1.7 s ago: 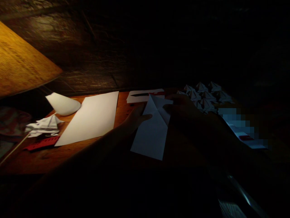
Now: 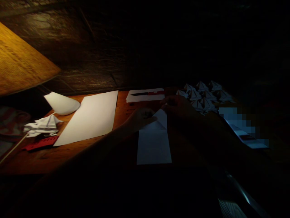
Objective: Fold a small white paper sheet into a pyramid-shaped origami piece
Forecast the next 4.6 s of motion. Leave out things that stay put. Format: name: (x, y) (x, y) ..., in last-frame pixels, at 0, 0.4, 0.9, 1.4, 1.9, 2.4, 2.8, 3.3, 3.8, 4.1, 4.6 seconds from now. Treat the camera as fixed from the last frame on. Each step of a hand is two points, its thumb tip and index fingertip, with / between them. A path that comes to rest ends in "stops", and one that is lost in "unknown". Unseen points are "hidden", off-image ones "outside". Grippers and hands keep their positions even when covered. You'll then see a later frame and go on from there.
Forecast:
left hand: (159, 119)/(156, 118) (157, 129)/(167, 122) (158, 131)/(168, 122) (158, 130)/(165, 123) (159, 132)/(164, 122) (161, 133)/(164, 121) (161, 134)/(163, 123) (160, 134)/(161, 125) (157, 128)/(154, 123) (153, 124)/(150, 125) (145, 128)/(145, 130)
right hand: (160, 107)/(161, 104) (165, 108)/(165, 105) (165, 111)/(166, 111) (164, 113)/(164, 112) (173, 108)/(169, 109) (168, 109)/(169, 109) (168, 112)/(161, 111) (165, 113)/(165, 114) (165, 116)/(165, 114) (165, 120)/(165, 115) (168, 124)/(164, 113)

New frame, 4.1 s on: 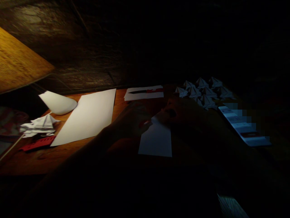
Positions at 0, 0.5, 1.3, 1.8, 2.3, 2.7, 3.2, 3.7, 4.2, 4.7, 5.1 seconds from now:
left hand: (151, 123)/(149, 123) (143, 126)/(143, 129) (154, 126)/(162, 124) (154, 126)/(159, 125) (154, 126)/(160, 124) (152, 124)/(156, 125) (151, 124)/(150, 126) (150, 125)/(149, 128) (151, 127)/(149, 129) (158, 125)/(159, 112) (151, 114)/(151, 116)
right hand: (164, 119)/(165, 113) (167, 122)/(163, 111) (163, 121)/(162, 116) (161, 118)/(159, 114) (170, 116)/(167, 107) (170, 118)/(167, 106) (170, 118)/(168, 107) (170, 118)/(167, 106) (170, 119)/(167, 106) (171, 117)/(169, 107) (167, 107)/(168, 101)

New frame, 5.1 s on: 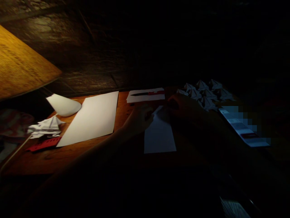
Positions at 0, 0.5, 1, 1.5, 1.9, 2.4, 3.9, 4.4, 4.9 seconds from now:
creased white paper strip: (159, 129) (159, 122) (159, 122) (159, 129) (159, 123) (156, 124) (151, 96) (158, 92) (153, 112)
left hand: (153, 115)/(153, 117) (152, 106)/(150, 103) (150, 106)/(147, 105) (145, 105)/(149, 106) (152, 109)/(148, 106) (153, 109)/(148, 108) unknown
right hand: (169, 108)/(169, 103) (160, 105)/(161, 105) (159, 114)/(157, 107) (161, 117)/(153, 111) (159, 109)/(159, 109) (157, 113)/(157, 112) (169, 98)/(162, 95) (173, 91)/(178, 91) (168, 103)/(169, 98)

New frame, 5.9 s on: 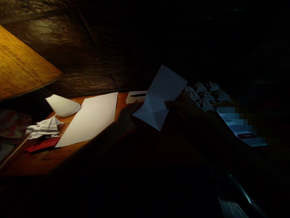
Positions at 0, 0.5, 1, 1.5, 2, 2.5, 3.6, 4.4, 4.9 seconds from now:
creased white paper strip: (159, 97) (157, 113) (159, 117) (159, 120) (160, 122) (161, 125) (160, 123) (166, 125) (166, 126)
left hand: (139, 100)/(149, 102) (147, 104)/(149, 103) (150, 106)/(150, 108) (147, 104)/(146, 108) (147, 104)/(147, 106) (142, 99)/(147, 104) (147, 112)/(147, 104) (149, 127)/(157, 127) (149, 128)/(157, 128)
right hand: (164, 103)/(165, 99) (162, 110)/(161, 108) (163, 105)/(164, 107) (162, 108)/(162, 101) (161, 108)/(157, 101) (157, 113)/(151, 105) (160, 120)/(154, 110) (162, 115)/(160, 111) (165, 118)/(158, 111)

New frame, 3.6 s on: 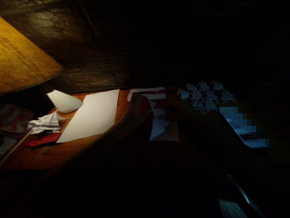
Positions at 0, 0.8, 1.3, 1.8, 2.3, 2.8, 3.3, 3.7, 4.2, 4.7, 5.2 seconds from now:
creased white paper strip: (162, 122) (168, 124) stops
left hand: (149, 110)/(148, 102) (150, 125)/(159, 125) (151, 126)/(158, 126) (151, 126)/(157, 126) (151, 122)/(158, 121) (156, 118)/(163, 118) (158, 118)/(162, 118) stops
right hand: (161, 118)/(156, 108) (163, 113)/(161, 110) (166, 116)/(160, 109) (165, 120)/(160, 111) (165, 121)/(160, 113) (167, 117)/(159, 112) (167, 120)/(159, 112) (167, 117)/(160, 112) (168, 114)/(160, 109) stops

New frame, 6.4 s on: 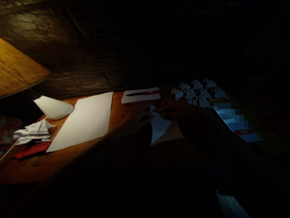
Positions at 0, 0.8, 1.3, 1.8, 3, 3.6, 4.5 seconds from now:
left hand: (151, 119)/(154, 117) (150, 120)/(153, 118) (151, 120)/(153, 118) (148, 114)/(149, 105) (149, 117)/(151, 107) stops

